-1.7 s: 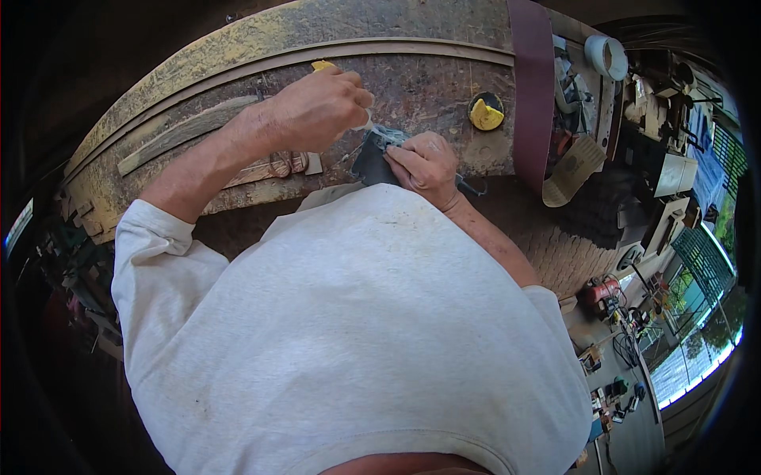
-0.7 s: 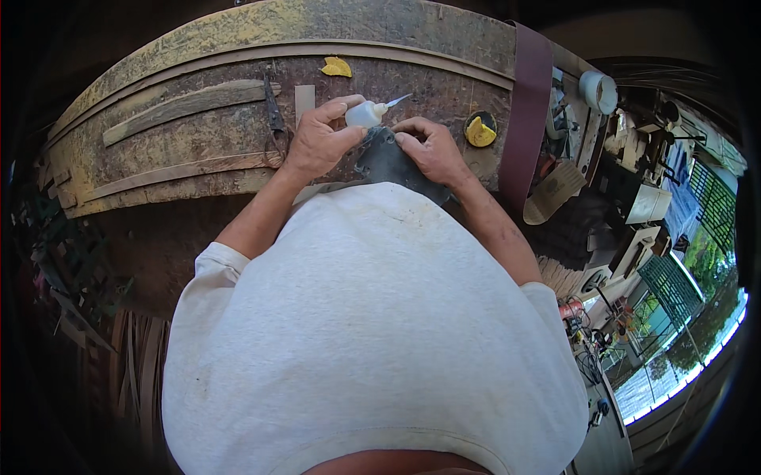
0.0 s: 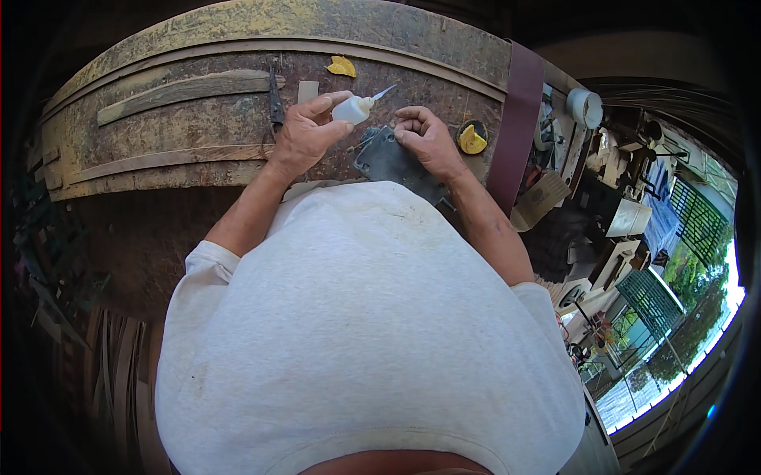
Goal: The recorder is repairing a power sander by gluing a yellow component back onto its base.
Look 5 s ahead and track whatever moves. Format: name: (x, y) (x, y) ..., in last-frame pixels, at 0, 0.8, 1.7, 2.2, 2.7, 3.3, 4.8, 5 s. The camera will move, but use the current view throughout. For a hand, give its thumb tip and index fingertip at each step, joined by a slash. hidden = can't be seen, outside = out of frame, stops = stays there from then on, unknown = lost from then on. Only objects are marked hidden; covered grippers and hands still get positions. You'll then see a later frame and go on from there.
small white glue bottle with nozzle: (352, 110) (350, 113) (347, 114) (358, 110) (441, 120) (409, 136) (427, 148) (435, 164)
teal power sander with dark base: (392, 163) (394, 163) (395, 165) (401, 168) (404, 159) (388, 177) (397, 176) (399, 177)
left hand: (349, 127)/(353, 97) (347, 131)/(351, 100) (344, 132)/(347, 101) (354, 127)/(360, 96) (436, 133)/(445, 111) (403, 150)/(412, 128) (415, 143)/(430, 145) (420, 154)/(434, 157)
right hand: (397, 134)/(396, 116) (389, 134)/(394, 117) (389, 133)/(393, 123) (437, 141)/(437, 131) (429, 196)/(452, 172) (411, 216)/(444, 188) (416, 219)/(424, 195) (418, 218)/(423, 196)

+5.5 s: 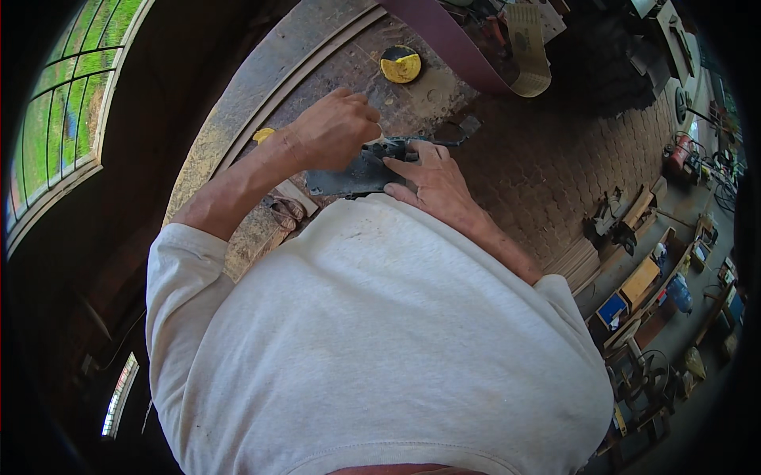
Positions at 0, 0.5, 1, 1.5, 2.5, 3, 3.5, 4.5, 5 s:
small white glue bottle with nozzle: (376, 135) (371, 134) (362, 126) (356, 126) (340, 111) (286, 142) (301, 144) (287, 133) (292, 135)
left hand: (349, 145)/(356, 143) (341, 143)/(351, 139) (340, 136)/(353, 129) (334, 136)/(350, 127) (337, 133)/(344, 113) (296, 158)/(286, 134) (301, 156)/(303, 144) (290, 149)/(293, 131) (312, 147)/(299, 120)
right hand: (390, 189)/(392, 161) (402, 187)/(402, 169) (404, 173)/(405, 159) (404, 159)/(406, 152) (385, 148)/(393, 134) (373, 152)/(391, 141) (388, 155)/(379, 145) (382, 154)/(381, 132) (375, 146)/(379, 132)

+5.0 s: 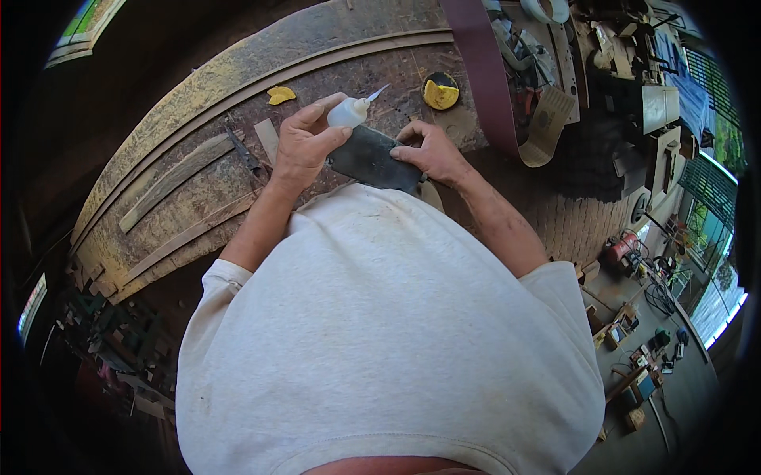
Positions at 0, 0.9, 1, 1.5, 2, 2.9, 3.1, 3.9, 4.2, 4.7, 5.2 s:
small white glue bottle with nozzle: (347, 113) (288, 127) (281, 137) (286, 148) (306, 152) (306, 161) stops
teal power sander with dark base: (375, 159) (376, 148) (375, 147) (381, 142) (374, 143) (365, 147) (365, 149) (373, 139) (370, 133) (373, 144) (367, 133)
left hand: (348, 131)/(343, 98) (291, 142)/(289, 114) (283, 148)/(276, 124) (295, 155)/(288, 128) (316, 149)/(300, 146) (365, 179)/(376, 186) (366, 179)/(375, 184) (385, 187)/(370, 191) (394, 186)/(384, 177) (416, 183)/(412, 190) (388, 163)/(393, 178)
right hand: (392, 154)/(398, 142) (400, 152)/(411, 145) (399, 151)/(411, 145) (405, 143)/(415, 140) (397, 142)/(405, 142) (382, 151)/(391, 152) (382, 156)/(391, 155) (390, 168)/(398, 154) (387, 151)/(393, 141) (377, 114)/(386, 93) (377, 102)/(361, 83)

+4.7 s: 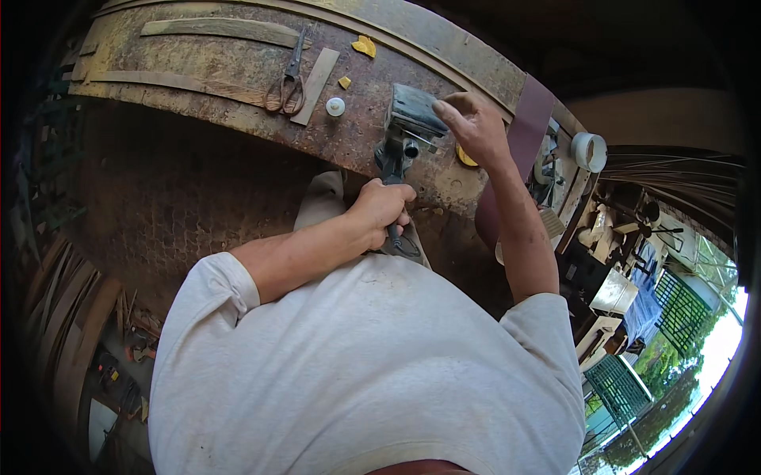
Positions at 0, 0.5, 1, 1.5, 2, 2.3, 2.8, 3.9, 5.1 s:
small white glue bottle with nozzle: (335, 107) (335, 107) (335, 107) (343, 103) (361, 77) (366, 68) (380, 70) (412, 53) (353, 72)
teal power sander with dark base: (405, 133) (412, 119) (407, 114) (414, 116) (413, 116) (417, 114) (418, 115) (418, 99) (400, 96)
left hand: (412, 192)/(403, 196) (412, 151)/(400, 170) (343, 123)/(326, 105) (345, 117)/(344, 97) (362, 101)/(361, 80) (367, 95)/(367, 74) (377, 99)/(379, 71) (388, 76)/(401, 58) (347, 105)/(351, 78)
right hand: (432, 112)/(447, 108) (439, 106)/(440, 84) (422, 101)/(424, 84) (426, 79)/(440, 95) (424, 87)/(434, 94) (438, 105)/(450, 88) (430, 102)/(447, 93) (423, 94)/(444, 80) (418, 99)/(417, 84)

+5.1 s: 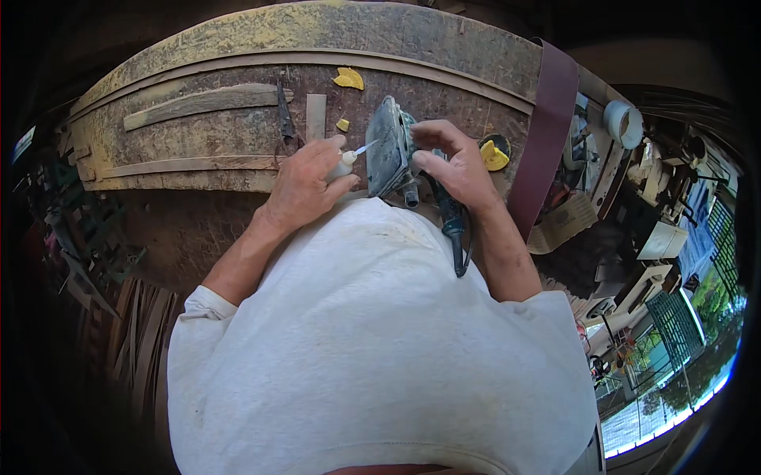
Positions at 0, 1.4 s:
small white glue bottle with nozzle: (340, 167) (302, 180)
teal power sander with dark base: (398, 154) (389, 134)
left hand: (350, 182)/(343, 152) (314, 186)/(301, 168)
right hand: (417, 155)/(414, 131) (378, 150)/(438, 117)

